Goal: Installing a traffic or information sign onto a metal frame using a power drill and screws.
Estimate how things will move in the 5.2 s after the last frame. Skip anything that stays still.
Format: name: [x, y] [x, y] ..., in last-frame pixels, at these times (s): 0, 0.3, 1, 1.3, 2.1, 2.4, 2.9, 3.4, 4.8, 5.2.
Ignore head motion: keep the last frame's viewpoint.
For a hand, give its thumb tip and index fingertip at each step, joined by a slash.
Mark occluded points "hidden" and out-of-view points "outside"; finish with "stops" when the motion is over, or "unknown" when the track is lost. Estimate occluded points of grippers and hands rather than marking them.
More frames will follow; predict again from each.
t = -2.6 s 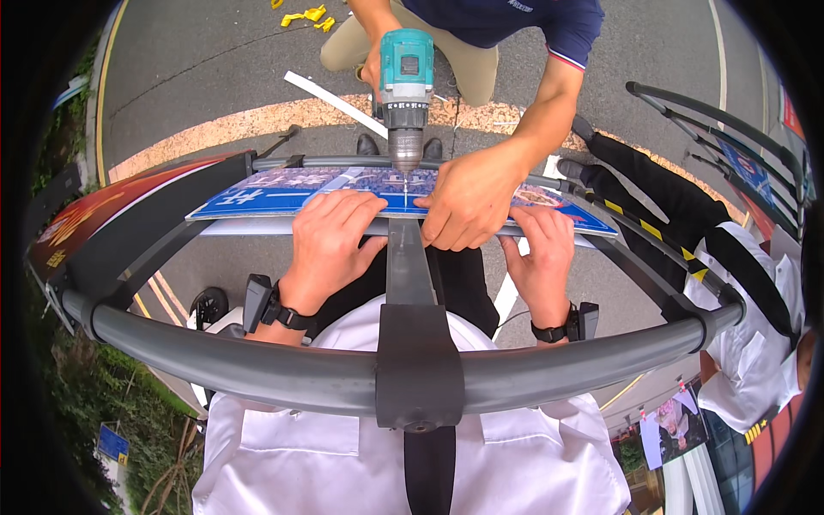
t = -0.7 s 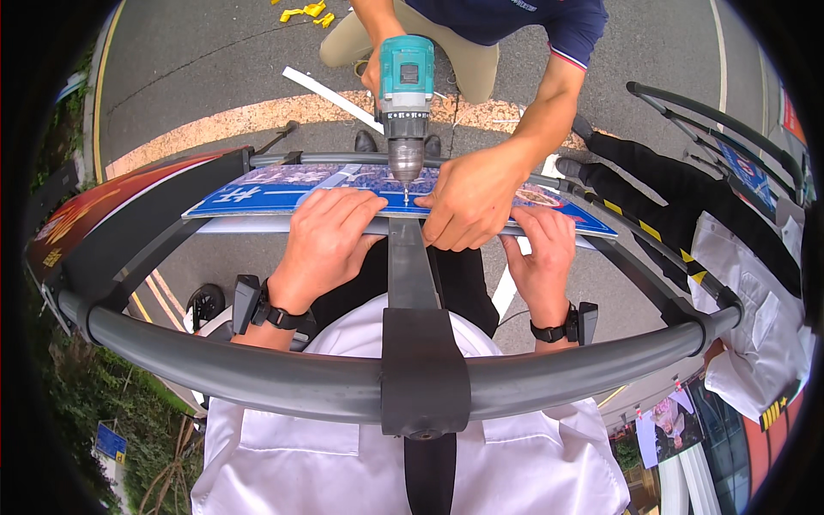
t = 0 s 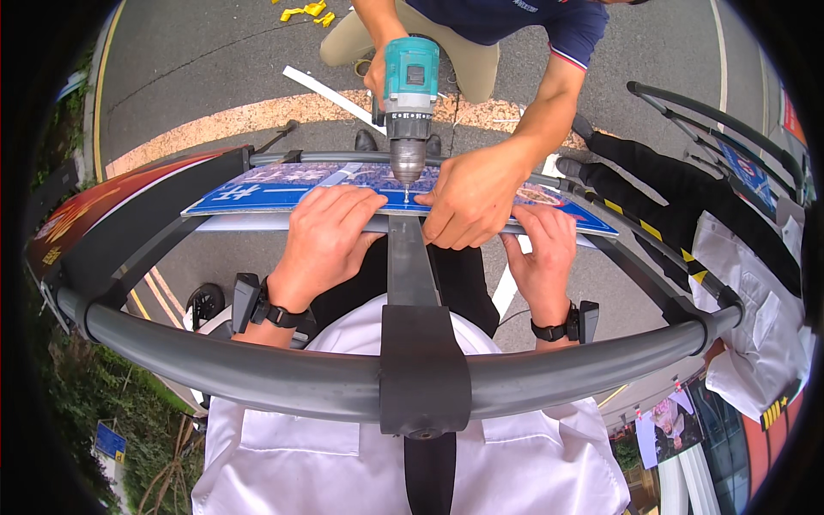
blue traffic sign: [399, 191] [399, 191] [398, 188] [397, 183] [420, 166] [417, 186] [459, 170] [473, 167] [406, 174] [422, 168]
right hand: [507, 233]/[513, 210] [507, 234]/[512, 211] [504, 232]/[512, 207] [501, 225]/[509, 196] [499, 211]/[512, 183] [444, 240]/[454, 225] [407, 182]/[411, 180] [409, 186]/[410, 187] [425, 184]/[416, 180] [441, 203]/[429, 198]

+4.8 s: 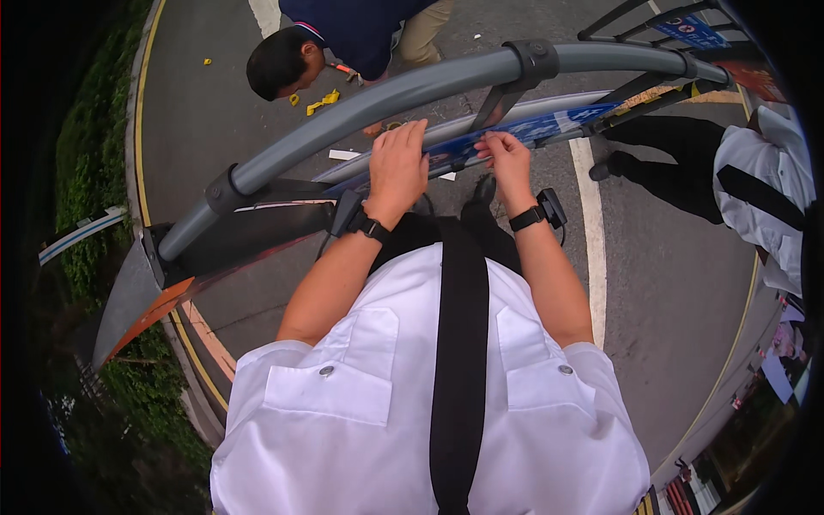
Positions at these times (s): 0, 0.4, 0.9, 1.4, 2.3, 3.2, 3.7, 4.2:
left hand: [427, 156]/[426, 120] [409, 154]/[411, 124] [420, 144]/[423, 114] [437, 195]/[443, 176] [395, 229]/[388, 214] [362, 275]/[360, 274] [352, 274]/[349, 272] [345, 301]/[345, 301]
right hand: [486, 133]/[479, 137] [504, 148]/[495, 152] [514, 188]/[506, 189] [532, 281]/[527, 280] [529, 305]/[524, 304] [516, 321]/[512, 321] [509, 295]/[505, 296] [471, 234]/[471, 235]

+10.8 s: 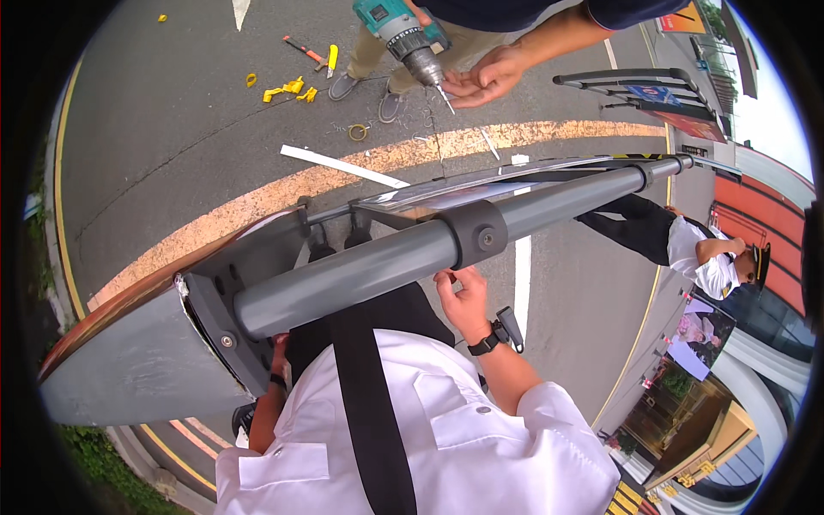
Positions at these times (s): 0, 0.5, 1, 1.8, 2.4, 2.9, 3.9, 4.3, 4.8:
left hand: [285, 335]/[288, 331] [253, 307]/[256, 305] [253, 284]/[254, 282] [288, 300]/[289, 297] [307, 278]/[303, 276] [301, 284]/[296, 283] [296, 276]/[298, 273] [290, 275]/[291, 273] [298, 261]/[299, 259]
right hand: [439, 273]/[436, 270] [433, 251]/[439, 235] [428, 275]/[431, 267] [435, 325]/[431, 328] [431, 336]/[426, 339] [435, 331]/[431, 332] [432, 338]/[428, 339] [434, 333]/[430, 336] [439, 329]/[434, 329]

